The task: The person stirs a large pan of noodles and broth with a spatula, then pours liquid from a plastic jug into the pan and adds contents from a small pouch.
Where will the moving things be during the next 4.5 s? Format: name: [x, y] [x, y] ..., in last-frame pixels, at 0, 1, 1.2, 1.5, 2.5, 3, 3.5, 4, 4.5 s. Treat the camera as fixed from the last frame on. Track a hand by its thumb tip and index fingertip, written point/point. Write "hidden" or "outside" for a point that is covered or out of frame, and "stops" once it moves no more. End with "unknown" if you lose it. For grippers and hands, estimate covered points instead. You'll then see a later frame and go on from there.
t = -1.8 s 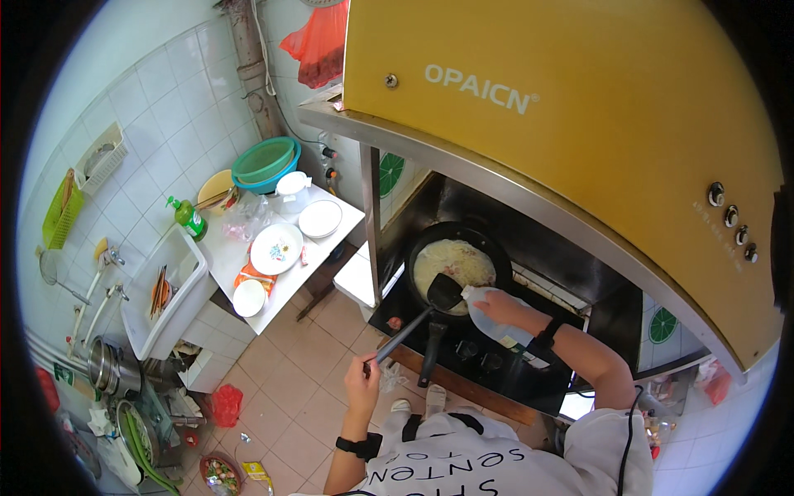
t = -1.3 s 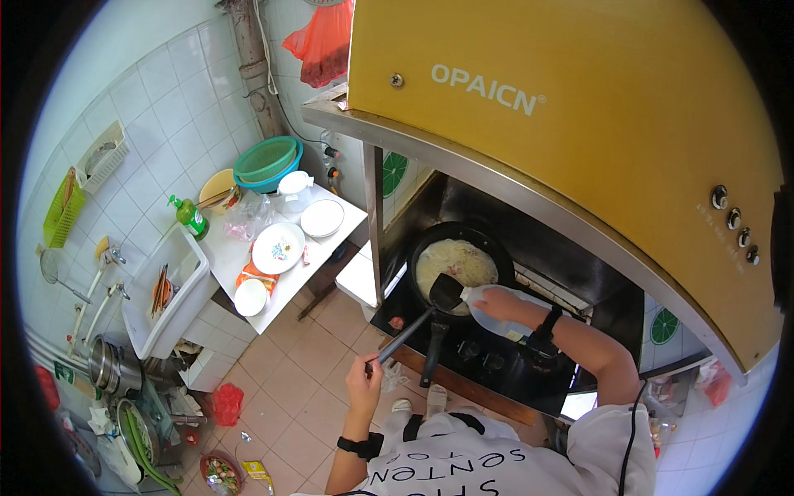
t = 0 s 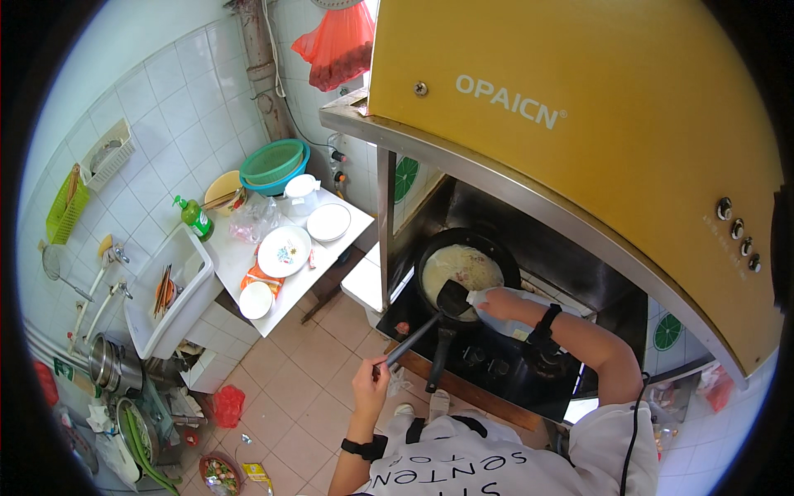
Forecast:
black spatula: [427, 326] [426, 326] [427, 327] [427, 326] [439, 312] [458, 321] stops
white plastic jug: [514, 315] [514, 313] [514, 313] [509, 307] [571, 425] [605, 446] [617, 412] [626, 398] [626, 398]
left hand: [385, 364]/[384, 359] [386, 364]/[384, 359] [386, 364]/[384, 359] [386, 365]/[385, 360] [416, 347]/[411, 342] [443, 356]/[435, 338] [424, 434]/[408, 420] [417, 447]/[407, 436] [401, 403]/[397, 402]

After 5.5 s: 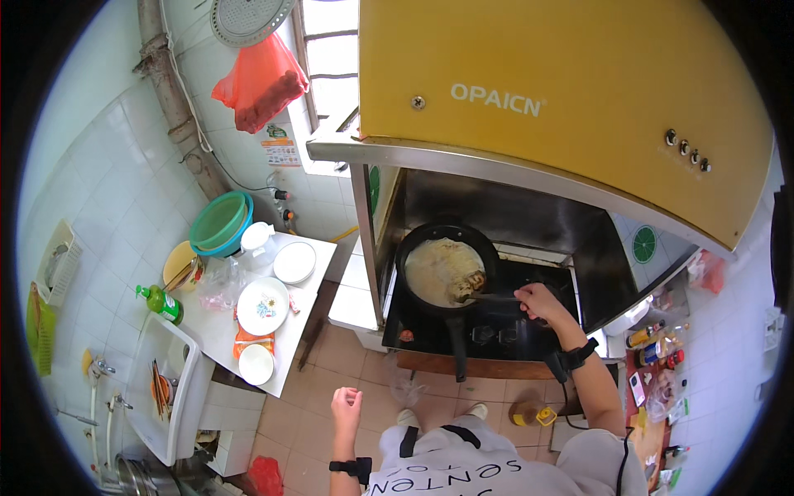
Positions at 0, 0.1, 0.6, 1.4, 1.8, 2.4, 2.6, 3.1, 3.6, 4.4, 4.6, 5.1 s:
black spatula: [494, 298] [494, 292] [488, 276] [491, 292] [475, 287] [467, 263] [469, 271] [499, 298] [532, 283] [470, 274] [466, 266] [486, 287]
left hand: [361, 392]/[355, 396] [362, 389]/[356, 392] [355, 395]/[349, 399] [342, 390]/[338, 395] [342, 394]/[341, 398] [370, 416]/[369, 419] [372, 417]/[371, 421] [383, 386]/[380, 388] [380, 389]/[377, 390] [357, 420]/[356, 420] [357, 420]/[356, 421] [372, 402]/[370, 403]
right hand: [516, 291]/[518, 300] [517, 286]/[521, 287] [519, 279]/[513, 270] [528, 303]/[517, 291] [503, 308]/[493, 296] [495, 288]/[484, 273] [496, 298]/[487, 282] [523, 333]/[514, 311] [564, 301]/[554, 289] [497, 297]/[490, 285] [494, 294]/[487, 278] [514, 320]/[508, 303]

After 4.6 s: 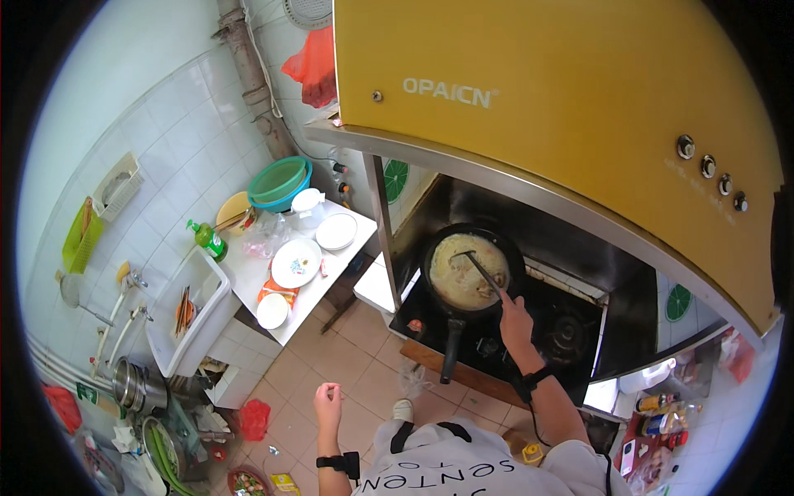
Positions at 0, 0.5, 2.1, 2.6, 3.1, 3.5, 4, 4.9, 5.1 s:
black spatula: [484, 273] [496, 298] [517, 316] [492, 297] [486, 276] [497, 299] [519, 308] stops
left hand: [338, 387]/[338, 387] [357, 375]/[356, 376] [356, 366]/[355, 368] [354, 372]/[354, 373] [354, 374]/[353, 376] [358, 369]/[357, 370] stops
right hand: [507, 308]/[504, 291] [518, 341]/[517, 321] [548, 348]/[546, 332] [515, 329]/[513, 313] [502, 315]/[499, 295] [516, 348]/[513, 322] [546, 343]/[542, 326] [544, 353]/[538, 336] [547, 350]/[542, 334]

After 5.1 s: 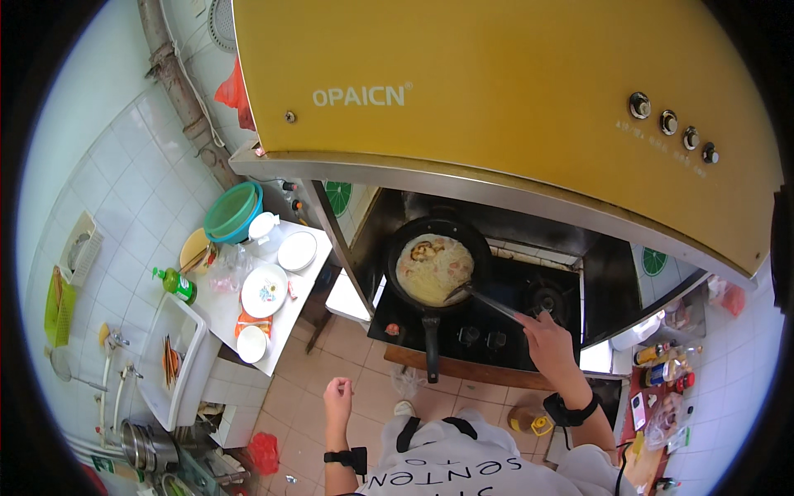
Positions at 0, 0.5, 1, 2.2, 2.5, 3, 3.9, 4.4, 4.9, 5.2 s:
black spatula: [490, 300] [458, 276] [445, 278] [445, 303] [445, 286] [452, 311] [470, 305] [476, 313] stops
left hand: [349, 382]/[349, 383] [340, 387]/[341, 388] [329, 381]/[329, 382] [324, 368]/[325, 369] [321, 371]/[322, 373] [323, 370]/[323, 371] [384, 397]/[384, 396] [447, 406]/[446, 405] [541, 386]/[539, 385] [554, 377]/[552, 376]
right hand: [529, 330]/[521, 316] [484, 308]/[479, 289] [467, 322]/[464, 303] [472, 338]/[471, 322] [465, 322]/[466, 306] [476, 347]/[476, 330] [482, 341]/[481, 321] [536, 423]/[535, 415] [579, 472]/[583, 468] [607, 445]/[605, 447]

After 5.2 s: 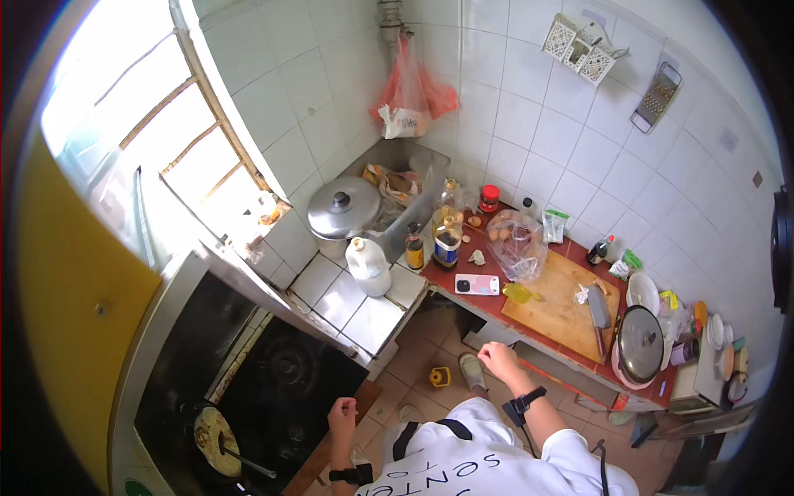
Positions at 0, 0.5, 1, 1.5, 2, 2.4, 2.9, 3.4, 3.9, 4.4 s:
black spatula: [244, 459] [244, 459] [244, 459] [244, 459] [244, 459] [244, 459] [241, 461] [220, 473] outside outside
small white and green pouch: [555, 226] [555, 226] [550, 232] [567, 236] [485, 347] [349, 479] [272, 456] [237, 447] [235, 459] [225, 470]
left hand: [353, 403]/[353, 402] [380, 384]/[381, 386] [397, 377]/[398, 378] [393, 410]/[393, 409] [385, 487]/[385, 485] outside [290, 462]/[279, 453] [254, 478]/[245, 477] outside outside
right hand: [480, 355]/[483, 355] [532, 282]/[533, 285] [549, 244]/[558, 244] [574, 247]/[577, 251] [500, 334]/[501, 329] [376, 443]/[383, 442] [302, 430]/[315, 430] [266, 425]/[278, 426] [265, 438]/[276, 439] [248, 448]/[256, 446]

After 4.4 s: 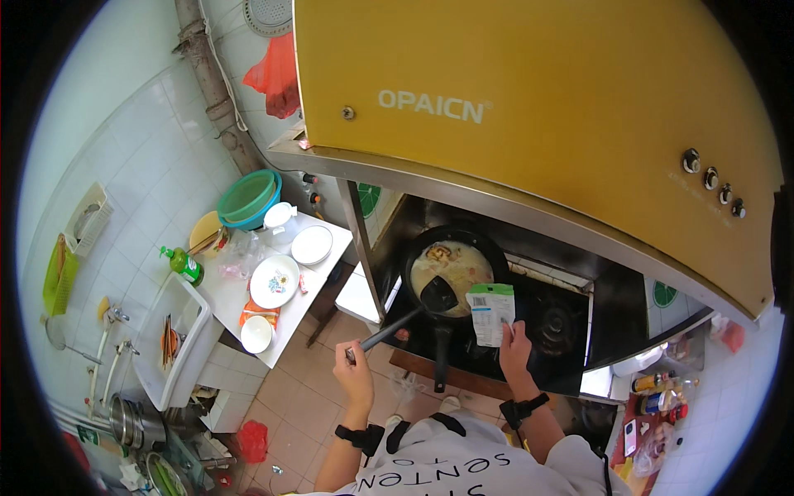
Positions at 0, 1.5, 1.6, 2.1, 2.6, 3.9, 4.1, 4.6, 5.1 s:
black spatula: [404, 320] [397, 322] [397, 321] [398, 320] [400, 320] [403, 319] [409, 317] [435, 309] [429, 311]
small white and green pouch: [493, 314] [462, 294] [465, 288] [465, 285] [465, 287] [484, 289] [503, 299] [548, 422] [545, 438]
right hand: [505, 324]/[512, 333] [478, 298]/[479, 291] [479, 294]/[480, 287] [480, 292]/[486, 293] [481, 290]/[485, 288] [498, 300]/[503, 308] [513, 313]/[515, 324] [547, 439]/[543, 444] [542, 449]/[539, 452]

